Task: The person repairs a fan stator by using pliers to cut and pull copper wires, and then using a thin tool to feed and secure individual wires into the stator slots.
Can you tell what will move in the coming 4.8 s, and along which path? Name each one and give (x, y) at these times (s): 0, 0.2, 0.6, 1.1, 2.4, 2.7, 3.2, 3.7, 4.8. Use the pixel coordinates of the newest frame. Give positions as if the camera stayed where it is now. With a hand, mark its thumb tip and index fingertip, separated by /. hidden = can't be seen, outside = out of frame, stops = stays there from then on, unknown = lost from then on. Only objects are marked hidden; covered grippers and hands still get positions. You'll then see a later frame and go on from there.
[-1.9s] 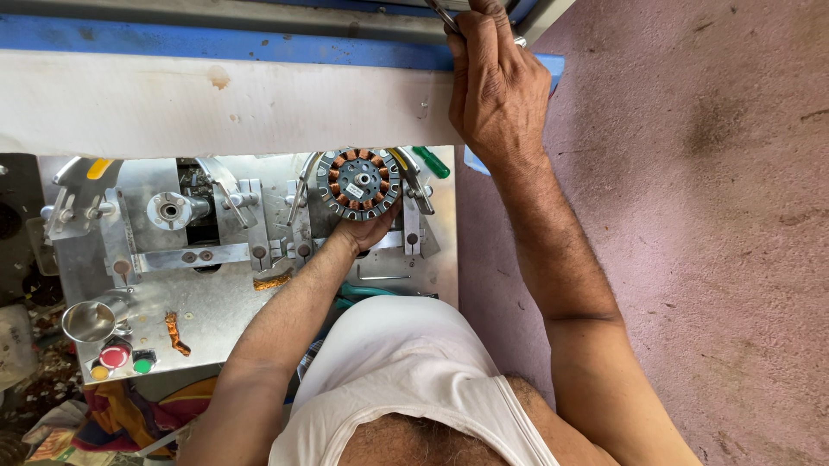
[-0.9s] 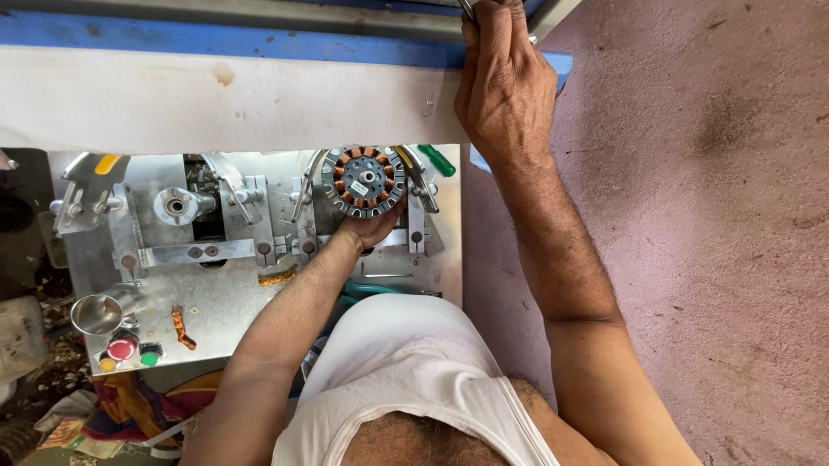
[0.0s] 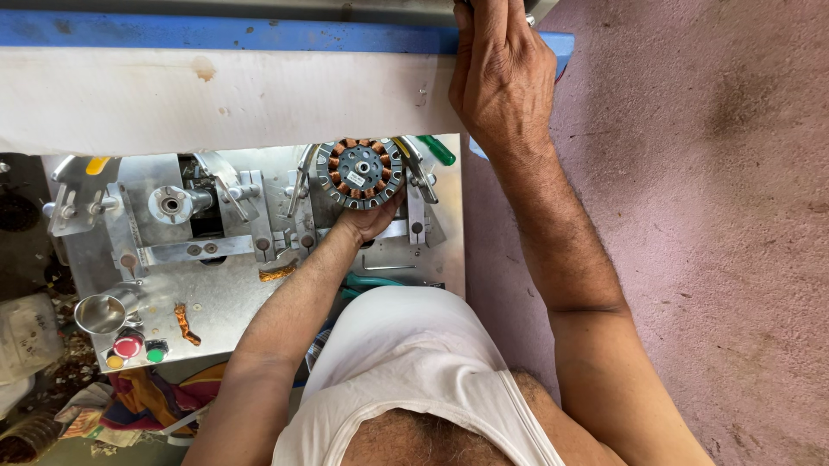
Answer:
large steel hex key: (464, 4) (466, 6) hidden hidden (400, 211) (399, 204) (400, 205) (448, 183) (433, 172)
left hand: (387, 185)/(392, 172) (389, 185)/(392, 171) (391, 182)/(392, 170) (383, 169)/(398, 157) (405, 176)/(417, 165) (389, 157)/(410, 151) (384, 148)/(411, 146) stops
right hand: (471, 19)/outside (472, 19)/outside (474, 24)/outside (471, 58)/(470, 47) (397, 224)/(399, 211) (396, 217)/(400, 202) (398, 220)/(401, 205) (454, 195)/(445, 187) (434, 174)/(428, 181)

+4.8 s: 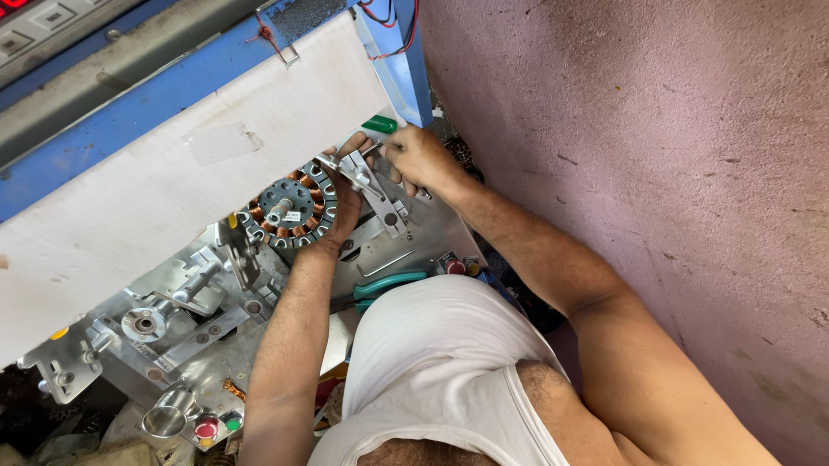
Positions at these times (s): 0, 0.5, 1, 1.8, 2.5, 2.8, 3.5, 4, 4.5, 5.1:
large steel hex key: (382, 146) (390, 155) (386, 149) (386, 146) (380, 145) (394, 153) (400, 144) (396, 145) (385, 148) (402, 149)
left hand: (309, 157)/(333, 149) (319, 153)/(341, 146) (360, 170)/(377, 164) (332, 162)/(352, 153) (319, 161)/(338, 149) (319, 165)/(337, 150) (320, 162)/(354, 149) (328, 152)/(363, 138) (329, 144)/(364, 130) (341, 162)/(369, 146)
right hand: (383, 149)/(383, 159) (385, 146)/(383, 158) (382, 140)/(375, 154) (385, 152)/(386, 165) (385, 153)/(396, 157) (408, 172)/(405, 145) (405, 157)/(405, 154) (400, 155)/(401, 153) (394, 158)/(404, 166) (409, 164)/(413, 158)

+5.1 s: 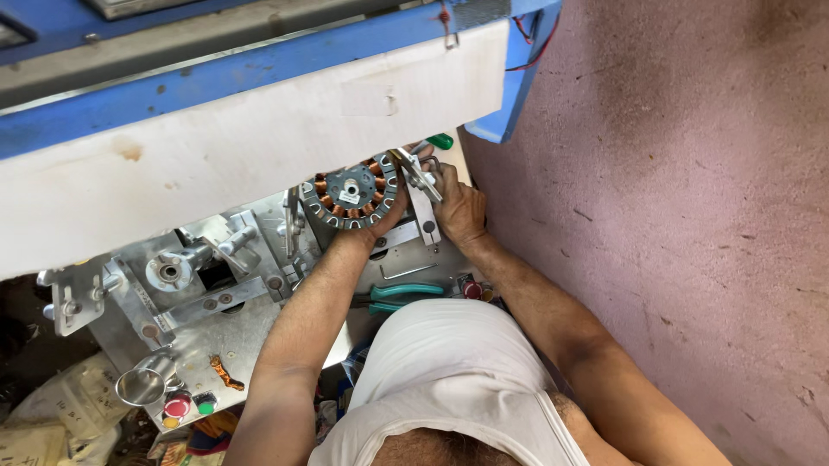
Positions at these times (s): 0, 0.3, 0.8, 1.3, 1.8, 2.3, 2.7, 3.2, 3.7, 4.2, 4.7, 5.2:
large steel hex key: (435, 163) (458, 150) (422, 174) (417, 179) stops
left hand: (385, 157)/(414, 150) (377, 158)/(408, 143) (396, 168)/(411, 156) (409, 188)/(415, 158) (403, 171)/(418, 154) (379, 155)/(405, 149) (380, 155)/(400, 139) (371, 154)/(399, 146) stops
right hand: (438, 179)/(443, 174) (454, 163)/(447, 167) (411, 176)/(422, 165) stops

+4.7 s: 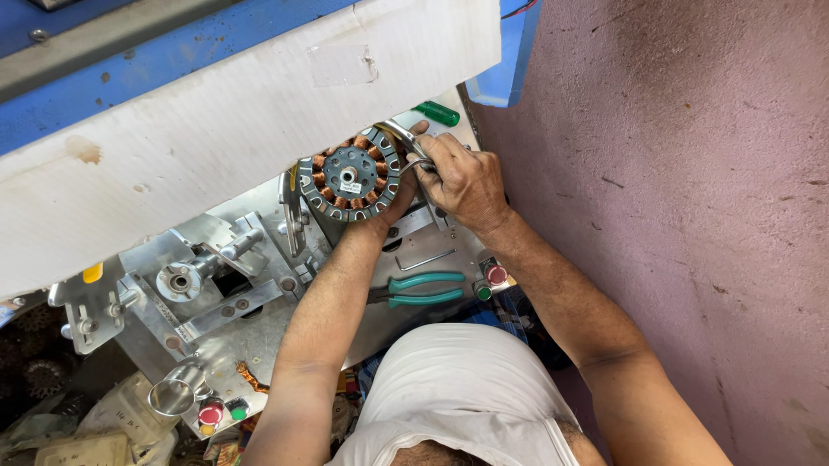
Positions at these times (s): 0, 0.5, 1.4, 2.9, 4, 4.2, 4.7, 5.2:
large steel hex key: (417, 163) (416, 160) (459, 157) (443, 144) (440, 135) (430, 137) hidden hidden
right hand: (417, 162)/(419, 141) (416, 162)/(422, 141) (466, 173)/(462, 157) (447, 162)/(443, 146) (447, 107)/(461, 79) (457, 100)/(434, 122) (420, 97)/(416, 90) (426, 103)/(423, 92)

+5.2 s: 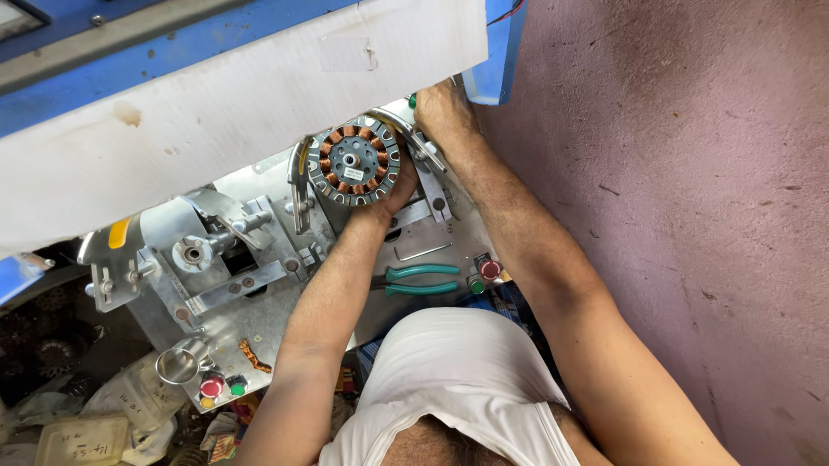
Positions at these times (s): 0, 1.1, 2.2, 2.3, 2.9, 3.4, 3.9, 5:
large steel hex key: hidden (480, 267) (396, 191) (392, 180) (402, 175) (407, 167) (416, 151) (402, 166)
left hand: (375, 131)/(387, 123) (366, 127)/(393, 118) (386, 128)/(397, 123) (378, 124)/(394, 127) (405, 137)/(406, 137) (400, 137)/(405, 131) (383, 132)/(399, 124) (396, 128)/(404, 133)
right hand: (429, 100)/(427, 90) (467, 285)/(461, 281) (402, 213)/(405, 200) (397, 203)/(400, 188) (407, 199)/(411, 181) (413, 194)/(416, 176) (424, 184)/(427, 171) (414, 193)/(404, 171)

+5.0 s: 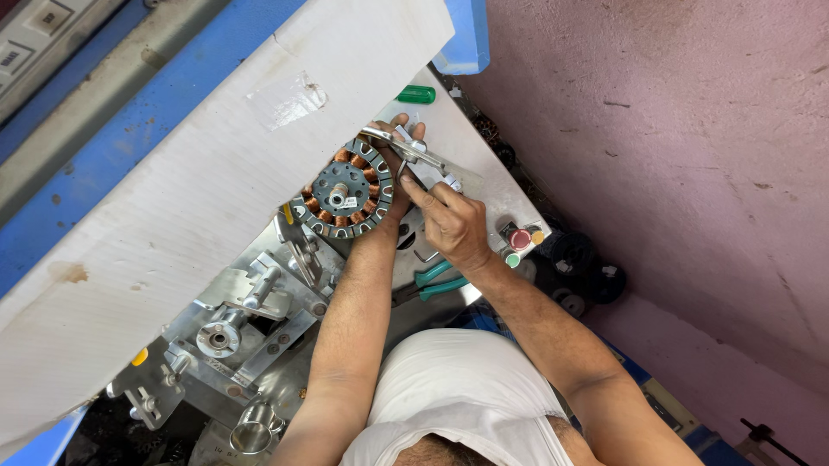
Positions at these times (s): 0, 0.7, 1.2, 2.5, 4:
large steel hex key: (400, 172) (404, 178) (402, 171) (400, 173) (400, 189)
left hand: (381, 129)/(392, 131) (347, 149)/(375, 132) (364, 137)/(381, 134) (367, 135)/(384, 132) (376, 129)/(385, 130)
right hand: (422, 194)/(403, 179) (426, 220)/(407, 184) (429, 215)/(407, 179) (434, 203)/(410, 177) (437, 212)/(409, 194)

